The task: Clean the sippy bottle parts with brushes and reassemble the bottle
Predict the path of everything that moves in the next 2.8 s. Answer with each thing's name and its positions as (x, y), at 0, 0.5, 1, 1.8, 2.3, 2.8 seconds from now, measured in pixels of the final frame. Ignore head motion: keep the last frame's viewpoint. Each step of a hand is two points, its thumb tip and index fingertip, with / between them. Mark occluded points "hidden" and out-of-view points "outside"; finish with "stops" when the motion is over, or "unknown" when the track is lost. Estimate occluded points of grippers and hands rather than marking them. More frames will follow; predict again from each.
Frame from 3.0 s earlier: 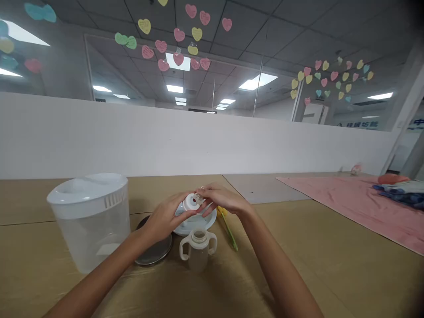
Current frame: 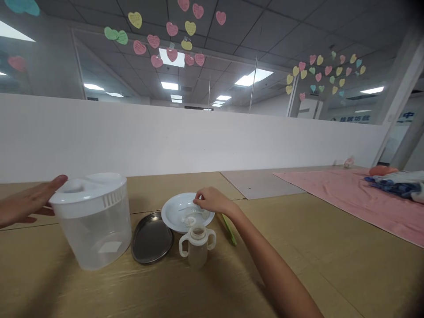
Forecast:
clear plastic pitcher with white lid: (93, 219) hidden hidden (159, 195) (148, 189) (143, 201)
right hand: (195, 201)/(196, 204) (197, 196)/(197, 201) (198, 189)/(197, 197) (190, 221)/(189, 217) (192, 217)/(189, 210) (193, 219)/(191, 211)

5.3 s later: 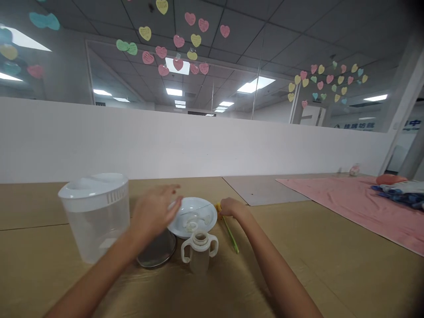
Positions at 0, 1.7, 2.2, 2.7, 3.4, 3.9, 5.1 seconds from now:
yellow sponge brush with green handle: (226, 224) (227, 205) (225, 204) (226, 202) (210, 200) (211, 193) (205, 199)
clear spout with weighted straw: (199, 216) (199, 216) (197, 210) (194, 204) (190, 208) (192, 203) (171, 189)
right hand: (224, 219)/(222, 215) (229, 207)/(227, 207) (226, 206)/(224, 207) (224, 205)/(223, 207) (203, 203)/(209, 207) (203, 197)/(209, 204) (196, 203)/(208, 212)

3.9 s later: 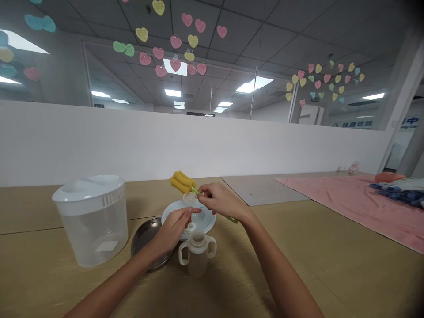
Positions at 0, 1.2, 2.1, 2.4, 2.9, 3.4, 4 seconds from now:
yellow sponge brush with green handle: (199, 194) (198, 201) (200, 207) (206, 203) stops
clear spout with weighted straw: (189, 204) (167, 190) (179, 192) (158, 200) (151, 225) (142, 252) (152, 226)
left hand: (192, 207)/(200, 212) (171, 191)/(175, 185) (178, 194)/(180, 191) (155, 203)/(157, 193) unknown
right hand: (201, 198)/(206, 205) (194, 204)/(206, 213) (198, 212)/(213, 218) (204, 207)/(218, 214) (205, 209)/(217, 216) (205, 209)/(217, 216) (207, 207)/(219, 213)

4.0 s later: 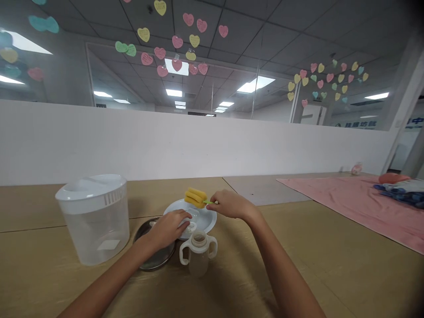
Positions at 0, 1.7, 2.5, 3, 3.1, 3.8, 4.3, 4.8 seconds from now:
yellow sponge brush with green handle: (209, 202) (208, 202) (212, 202) (212, 202) (212, 202) (212, 203) (209, 200) (201, 198)
clear dome bottle cap: hidden hidden hidden hidden hidden (187, 212) (179, 188) (182, 193)
left hand: (189, 221)/(193, 219) (190, 220)/(191, 225) (194, 223)/(192, 228) (195, 223)/(197, 213) (195, 223)/(197, 215) (189, 216)/(192, 208) (185, 190)/(176, 181) (187, 185)/(188, 193)
right hand: (208, 207)/(220, 213) (208, 207)/(219, 213) (212, 206)/(219, 212) (211, 206)/(218, 212) (210, 206)/(217, 212) (210, 206)/(217, 212) (208, 205)/(217, 212) (200, 200)/(208, 213)

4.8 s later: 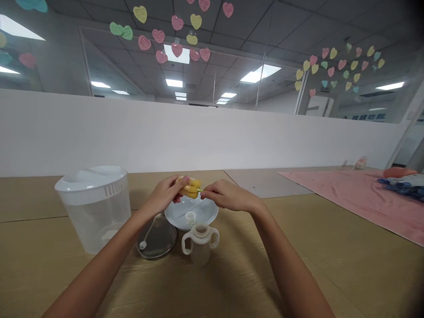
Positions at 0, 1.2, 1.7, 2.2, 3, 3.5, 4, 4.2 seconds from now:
yellow sponge brush with green handle: (203, 191) (210, 186) stops
clear dome bottle cap: (184, 185) (146, 226) (150, 233) (151, 234) (153, 234) (155, 232) stops
left hand: (189, 178)/(190, 185) (146, 234)/(152, 222) (153, 240)/(156, 229) unknown
right hand: (202, 193)/(210, 205) (209, 188)/(216, 200) (209, 189)/(216, 201) (210, 190)/(219, 201) (210, 191)/(219, 203) (210, 190)/(223, 199) stops

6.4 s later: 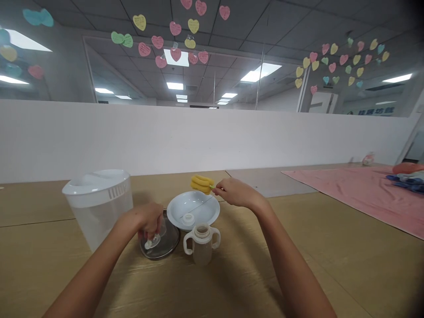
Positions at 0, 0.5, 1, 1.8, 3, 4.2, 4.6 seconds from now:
left hand: (148, 237)/(156, 238) (152, 236)/(158, 235) (157, 231)/(163, 229) (159, 244)/(165, 230) (159, 241)/(165, 237) (197, 220)/(194, 225) (195, 217)/(192, 226)

